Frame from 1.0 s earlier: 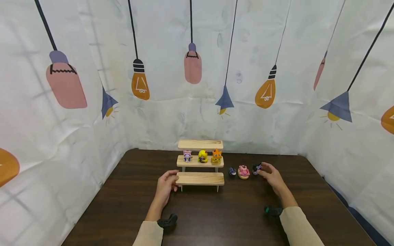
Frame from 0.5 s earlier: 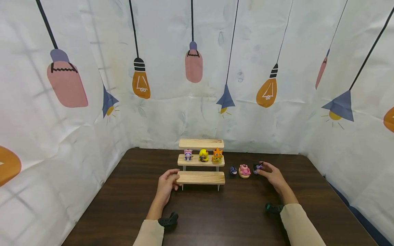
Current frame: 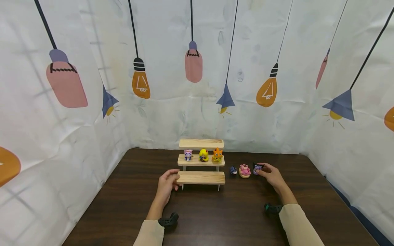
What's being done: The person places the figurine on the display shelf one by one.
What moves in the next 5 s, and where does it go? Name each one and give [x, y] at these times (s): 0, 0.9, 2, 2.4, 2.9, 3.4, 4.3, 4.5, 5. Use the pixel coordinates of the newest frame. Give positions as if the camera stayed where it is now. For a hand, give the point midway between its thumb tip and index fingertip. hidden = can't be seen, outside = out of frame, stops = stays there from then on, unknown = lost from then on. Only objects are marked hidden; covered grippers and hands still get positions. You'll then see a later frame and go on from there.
purple and black figurine: [257, 169] [259, 171] [260, 170] [257, 167] [252, 164] [243, 166] [222, 170] [218, 172] [206, 175]
right hand: [252, 168] [254, 170] [255, 168] [253, 165] [247, 164] [237, 164] [216, 170] [211, 172] [199, 175]

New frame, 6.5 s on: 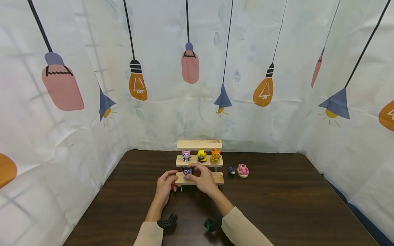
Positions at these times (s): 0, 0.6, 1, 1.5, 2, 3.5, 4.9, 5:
right hand: [179, 173] [178, 173] [178, 172] [187, 176] [203, 180] [241, 170] [237, 172] [238, 172]

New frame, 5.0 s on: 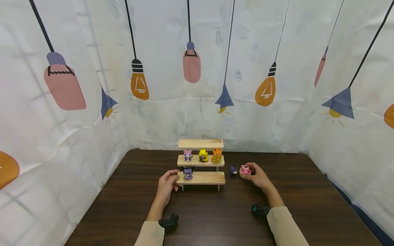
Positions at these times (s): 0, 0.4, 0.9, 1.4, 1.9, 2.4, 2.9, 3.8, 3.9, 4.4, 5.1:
pink bear figurine: [246, 171] [246, 172] [246, 174] [247, 176] [247, 175] [245, 172] [240, 171] [224, 175] [223, 177] [214, 179] [207, 177]
right hand: [239, 172] [239, 172] [240, 175] [241, 176] [241, 175] [239, 173] [234, 172] [218, 176] [216, 178] [207, 181] [199, 178]

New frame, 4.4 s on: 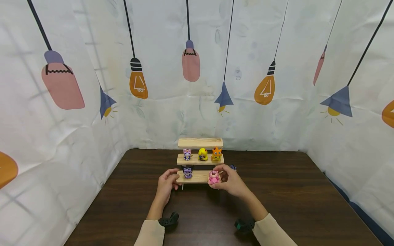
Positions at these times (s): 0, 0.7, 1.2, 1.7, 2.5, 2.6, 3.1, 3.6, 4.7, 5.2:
pink bear figurine: [214, 178] [206, 176] [202, 176] stops
right hand: [207, 180] [199, 177] [196, 176] [194, 176] [194, 175] [195, 175] [197, 175] [197, 175] [214, 176] [233, 165]

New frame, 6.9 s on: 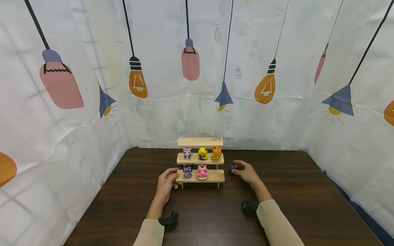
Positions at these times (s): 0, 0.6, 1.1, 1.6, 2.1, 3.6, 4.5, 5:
small dark blue figurine: [233, 167] [233, 168] [233, 169] [235, 171] [235, 170] [220, 169] [215, 174] [216, 174]
right hand: [227, 167] [227, 168] [228, 170] [230, 171] [230, 170] [214, 170] [208, 175] [209, 175]

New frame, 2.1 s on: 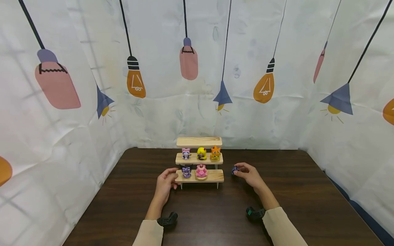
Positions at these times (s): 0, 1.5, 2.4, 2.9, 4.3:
small dark blue figurine: [235, 169] [219, 169] [214, 174] stops
right hand: [230, 170] [213, 170] [207, 175] [208, 175] [212, 174]

